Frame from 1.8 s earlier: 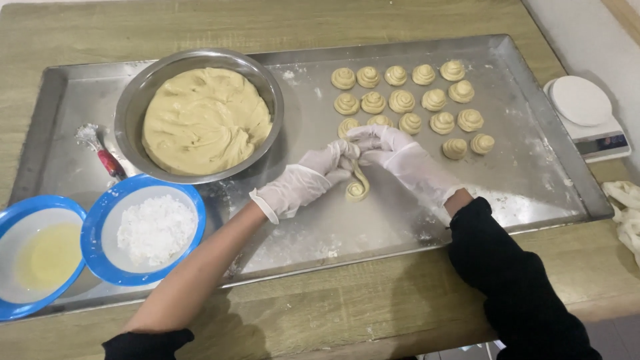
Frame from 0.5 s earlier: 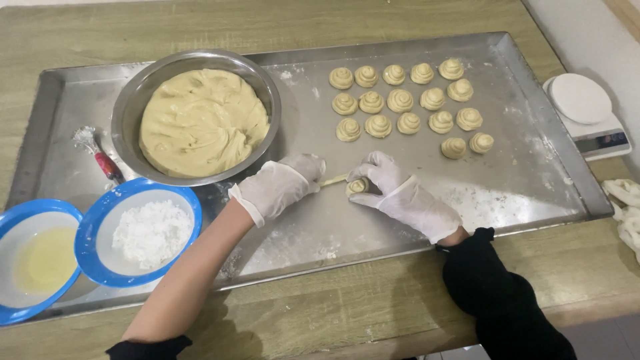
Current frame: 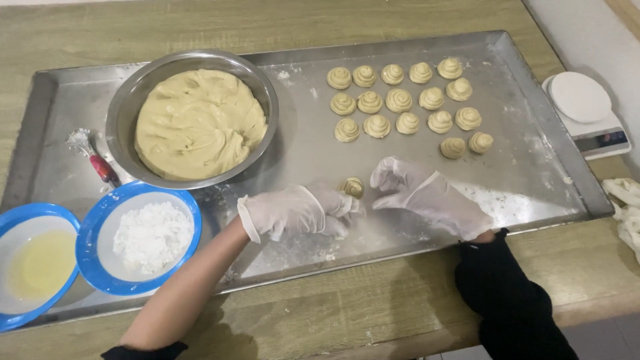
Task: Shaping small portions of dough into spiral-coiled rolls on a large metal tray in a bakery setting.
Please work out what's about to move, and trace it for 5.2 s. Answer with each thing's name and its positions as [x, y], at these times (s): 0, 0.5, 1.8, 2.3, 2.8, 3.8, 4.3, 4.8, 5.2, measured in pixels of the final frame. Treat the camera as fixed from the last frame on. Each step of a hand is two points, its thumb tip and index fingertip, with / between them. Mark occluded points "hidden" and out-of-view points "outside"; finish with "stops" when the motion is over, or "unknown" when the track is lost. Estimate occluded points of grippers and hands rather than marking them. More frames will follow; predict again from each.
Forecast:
left hand: [345, 233]/[347, 215] [363, 199]/[360, 181] [362, 178]/[366, 166] [359, 178]/[358, 171] [336, 179]/[326, 175] [323, 201]/[318, 195] [351, 214]/[337, 209] [350, 172]/[337, 164] [355, 210]/[351, 181]
right hand: [360, 208]/[367, 183] [334, 236]/[343, 225] [382, 164]/[376, 155] [369, 196]/[379, 187] [346, 204]/[349, 183] [362, 184]/[363, 176] [360, 180]/[358, 170] [360, 194]/[364, 185] [358, 198]/[363, 190]

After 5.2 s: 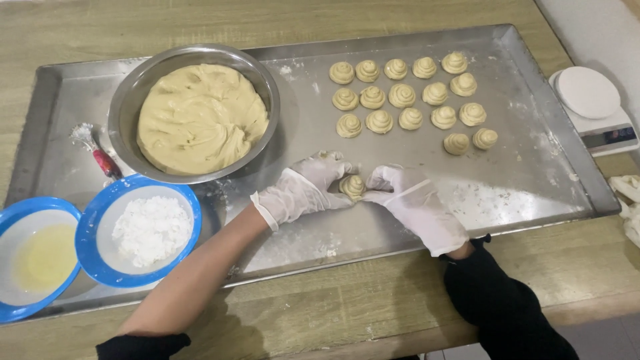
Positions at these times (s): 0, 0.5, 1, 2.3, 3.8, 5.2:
spiral-coiled dough roll: [352, 186] [352, 187] [353, 187] [353, 190] [432, 137] [421, 148]
left hand: [356, 206]/[353, 176] [343, 207]/[349, 175] [371, 211]/[363, 183] [352, 191]/[355, 173] [373, 184]/[365, 128] [367, 188]/[367, 146]
right hand: [360, 193]/[365, 185] [370, 191]/[363, 191] [381, 167]/[369, 164] [378, 183]/[364, 164] [413, 138]/[428, 130] [430, 142]/[428, 133]

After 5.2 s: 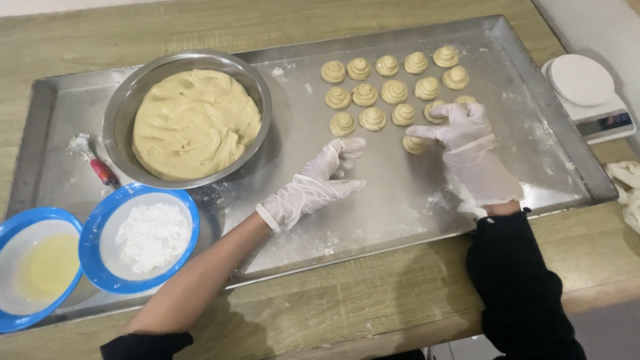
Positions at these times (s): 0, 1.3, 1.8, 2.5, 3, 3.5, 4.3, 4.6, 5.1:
left hand: [363, 187]/[361, 145] [417, 175]/[411, 128] [420, 176]/[414, 131] [427, 161]/[421, 135] [425, 163]/[419, 131] [403, 140]/[435, 108] [362, 78]/[356, 12] [193, 116]/[176, 45] outside
right hand: [424, 138]/[421, 130] [466, 160]/[439, 145] [440, 147]/[451, 110] [450, 139]/[454, 100] [465, 132]/[443, 125] [512, 137]/[508, 100] [555, 116]/[560, 74] [521, 80]/[534, 72] [257, 137]/[254, 139]

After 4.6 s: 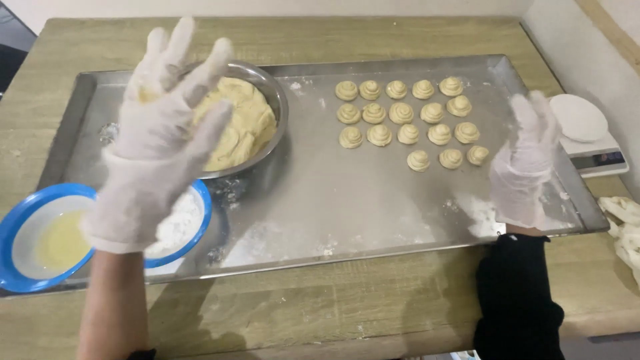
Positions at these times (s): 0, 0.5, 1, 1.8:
left hand: [231, 109]/[226, 51] [47, 97]/[62, 76] [13, 84]/[29, 71] [212, 132]/[205, 94]
right hand: [513, 106]/[525, 100] [277, 137]/[274, 138] [233, 162]/[247, 142] [223, 128]/[220, 118]

